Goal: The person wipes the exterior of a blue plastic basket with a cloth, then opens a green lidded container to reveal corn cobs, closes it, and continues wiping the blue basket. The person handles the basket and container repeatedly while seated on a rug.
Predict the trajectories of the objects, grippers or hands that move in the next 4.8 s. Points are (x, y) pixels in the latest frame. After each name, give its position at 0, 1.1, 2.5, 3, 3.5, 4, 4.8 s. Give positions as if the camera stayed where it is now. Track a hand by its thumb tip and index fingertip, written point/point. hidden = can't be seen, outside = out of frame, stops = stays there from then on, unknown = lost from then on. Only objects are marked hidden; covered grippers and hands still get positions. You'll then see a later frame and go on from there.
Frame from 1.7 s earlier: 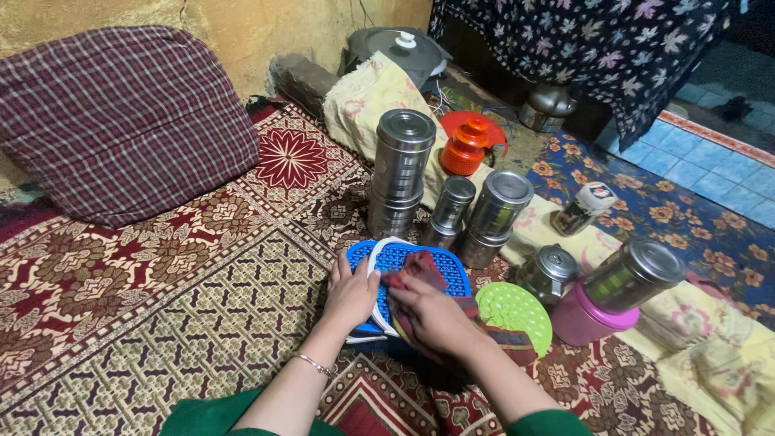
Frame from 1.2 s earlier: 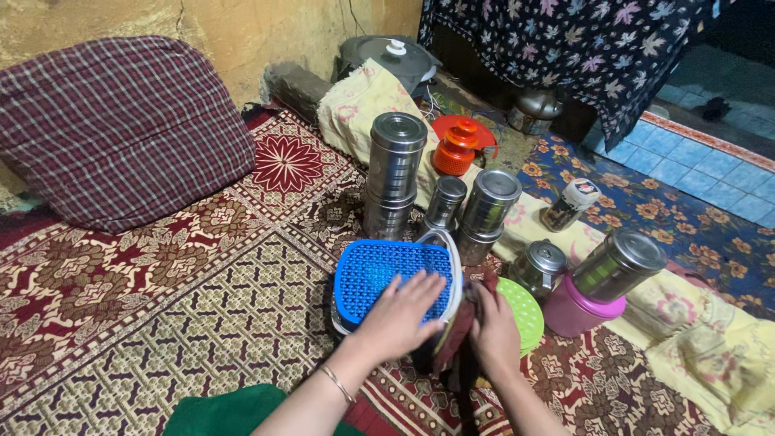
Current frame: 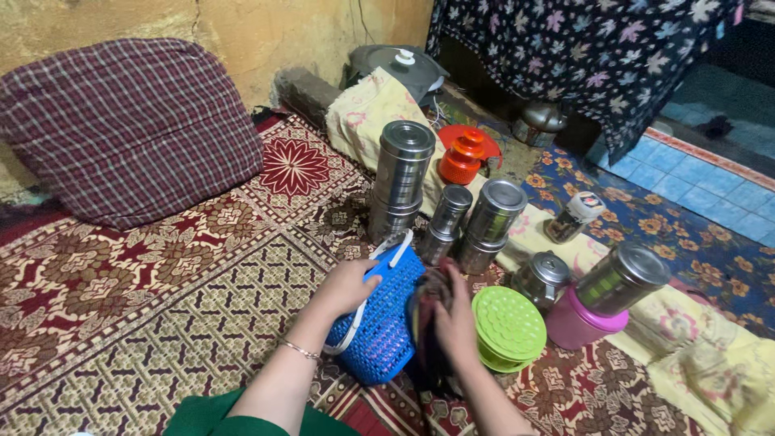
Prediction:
blue plastic basket with white handles: (379, 317) (383, 317) (377, 319) (376, 320) (376, 319) (381, 321) (407, 291)
dark maroon striped cloth: (429, 317) (433, 315) (428, 336) (426, 335) (428, 335) (424, 344) (453, 335)
left hand: (379, 282)/(378, 267) (381, 260)/(389, 267) (391, 285)/(385, 260) (387, 289)/(383, 261) (388, 290)/(384, 261) (407, 273)/(392, 258) (409, 266)/(407, 242)
right hand: (435, 302)/(450, 265) (383, 304)/(386, 280) (413, 317)/(400, 292) (416, 290)/(410, 268) (422, 286)/(419, 264) (413, 308)/(418, 289) (472, 298)/(480, 284)

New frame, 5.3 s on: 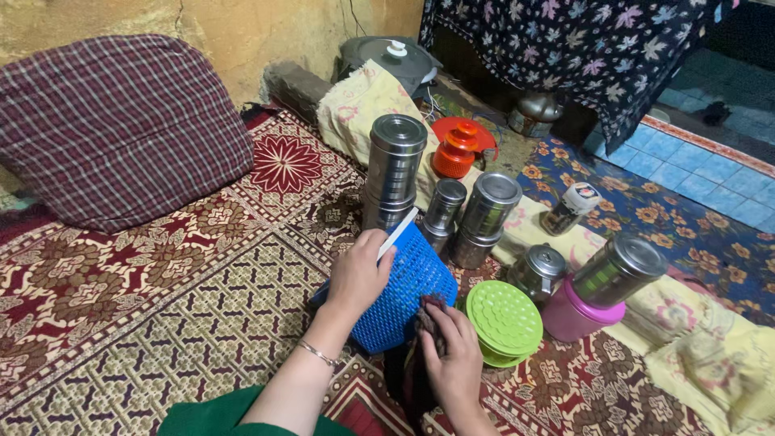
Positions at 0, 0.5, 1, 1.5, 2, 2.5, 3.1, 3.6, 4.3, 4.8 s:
dark maroon striped cloth: (421, 349) (422, 329) (422, 333) (416, 335) (434, 329) (431, 324) (433, 336) (435, 338) (426, 338) (425, 341)
left hand: (399, 251)/(385, 242) (409, 260)/(413, 248) (407, 266)/(412, 250) (405, 265)/(410, 249) (409, 265)/(411, 248) (408, 260)/(408, 246) (407, 259)/(406, 246) (401, 255)/(399, 244) (385, 247)/(384, 236) (384, 248)/(383, 238)
right hand: (424, 334)/(433, 308) (411, 293)/(419, 270) (424, 277)/(427, 265) (417, 276)/(421, 268) (431, 255)/(439, 249) (440, 248)/(447, 241) (447, 263)/(453, 257) (447, 295)/(454, 287) (438, 313)/(444, 301) (436, 321)/(442, 309)

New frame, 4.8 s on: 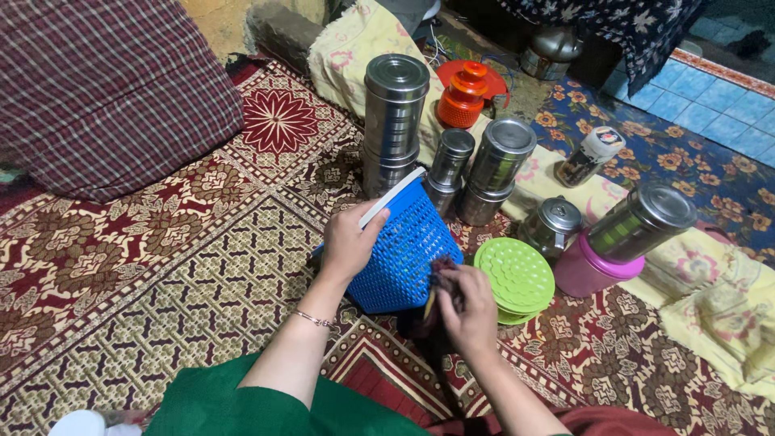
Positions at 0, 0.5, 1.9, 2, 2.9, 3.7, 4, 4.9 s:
blue plastic basket with white handles: (398, 251) (392, 252) (414, 246) (415, 251) (404, 262) (387, 269) (383, 265) (379, 263)
dark maroon striped cloth: (434, 305) (435, 296) (448, 301) (450, 306) (434, 324) (422, 306) (420, 295) (408, 300)
left hand: (387, 210)/(386, 199) (390, 213)/(389, 202) (398, 226)/(395, 214) (395, 228)/(394, 220) (415, 218)/(404, 217) (400, 210)/(394, 188) (407, 223)/(402, 223) (409, 222)/(400, 219)
right hand: (445, 285)/(451, 272) (437, 256)/(442, 243) (480, 247)/(474, 246) (478, 253)/(474, 251) (442, 287)/(445, 275) (424, 272)/(435, 252) (424, 237)/(428, 223) (411, 254)/(420, 241)

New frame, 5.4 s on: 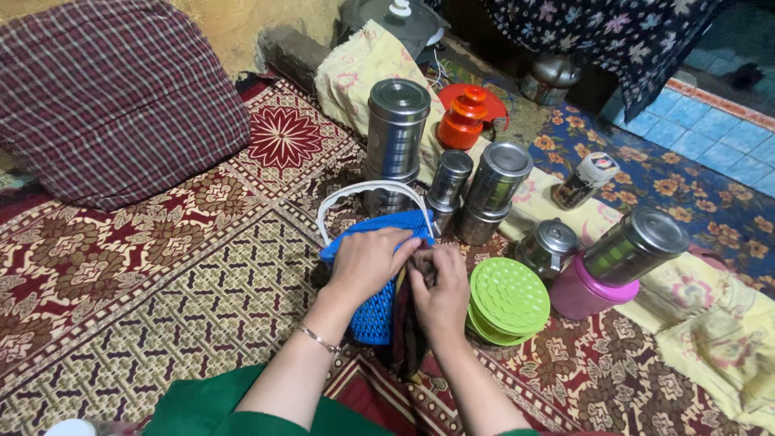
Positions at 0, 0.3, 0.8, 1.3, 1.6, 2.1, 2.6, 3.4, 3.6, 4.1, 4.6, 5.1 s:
blue plastic basket with white handles: (379, 276) (378, 275) (385, 274) (384, 274) (378, 277) (380, 277) (371, 274) (393, 273) stops
dark maroon striped cloth: (407, 317) (407, 310) (416, 329) (413, 333) (409, 313) (413, 326) (408, 312) (416, 311) (410, 312) (408, 318) (406, 321) (410, 313)
left hand: (418, 242)/(408, 237) (414, 239)/(406, 235) (404, 230)/(398, 229) (402, 230)/(396, 228) (411, 239)/(402, 234) (411, 246)/(399, 235) (413, 237)/(393, 238) (403, 246)/(400, 231) (412, 250)/(405, 235) (405, 246)/(404, 237) stops
right hand: (414, 270)/(424, 260) (413, 271)/(425, 263) (416, 299)/(427, 290) (417, 306)/(427, 295) (413, 268)/(425, 260) (417, 291)/(427, 283) (413, 278)/(423, 272) (426, 278)/(435, 256) (411, 283)/(419, 263) (407, 284)/(407, 268) (411, 274)/(409, 252) (414, 270)/(413, 244)

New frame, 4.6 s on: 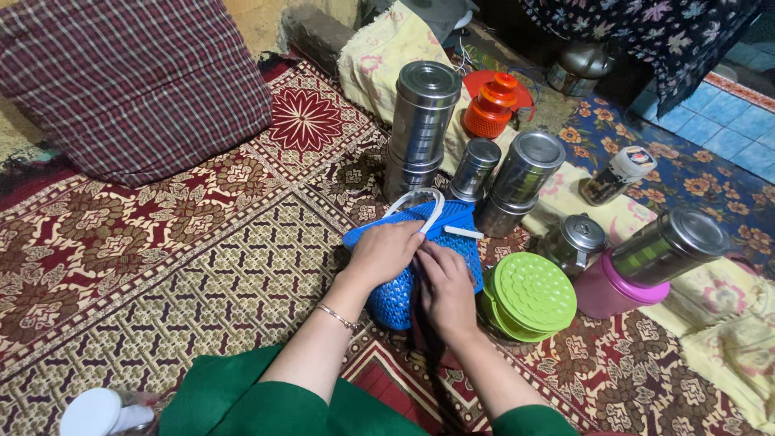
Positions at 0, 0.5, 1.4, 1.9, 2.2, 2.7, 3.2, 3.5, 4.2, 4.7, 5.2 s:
dark maroon striped cloth: (424, 312) (428, 304) (432, 311) (432, 294) (429, 294) (425, 290) (437, 292) (426, 302) (423, 295) (434, 294) (447, 295)
left hand: (424, 234)/(423, 227) (422, 233)/(420, 231) (416, 232)/(422, 223) (421, 235)/(422, 226) (421, 235)/(424, 227) (422, 235)/(424, 229) (424, 235)/(426, 228) (417, 222)/(421, 227) (418, 217)/(413, 241) (427, 238)/(422, 229) (424, 241)/(420, 229)
right hand: (430, 265)/(430, 243) (433, 261)/(434, 234) (437, 273)/(437, 248) (448, 250)/(457, 226) (438, 256)/(444, 233) (444, 247)/(452, 225) (454, 242)/(460, 225) (436, 260)/(437, 237) (432, 248)/(435, 228) (453, 249)/(458, 224) (482, 254)/(492, 238)

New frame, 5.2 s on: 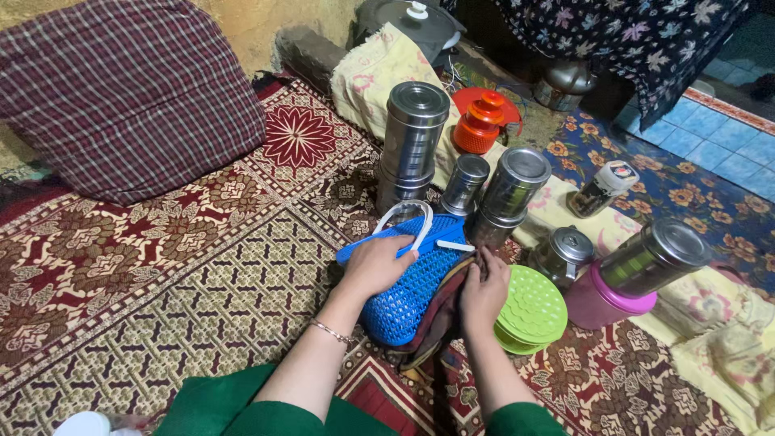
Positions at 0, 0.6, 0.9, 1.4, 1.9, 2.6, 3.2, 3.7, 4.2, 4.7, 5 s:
dark maroon striped cloth: (442, 309) (431, 324) (423, 332) (437, 309) (428, 330) (414, 324) (419, 334) (416, 330) (430, 317) (434, 314) (436, 324)
left hand: (418, 256)/(414, 243) (420, 260)/(416, 228) (418, 259)/(409, 237) (415, 256)/(409, 239) (413, 253)/(409, 239) (403, 253)/(411, 233) (402, 254)/(413, 233) (404, 254)/(415, 233) (411, 258)/(409, 238) (424, 253)/(415, 221) (421, 252)/(414, 219)
right hand: (475, 267)/(484, 251) (444, 287)/(447, 271) (426, 298)/(430, 284) (452, 262)/(455, 251) (437, 293)/(441, 275) (417, 268)/(418, 250) (415, 297)/(414, 278) (418, 287)/(416, 269) (437, 266)/(437, 250) (439, 264)/(441, 249) (437, 282)/(436, 265)

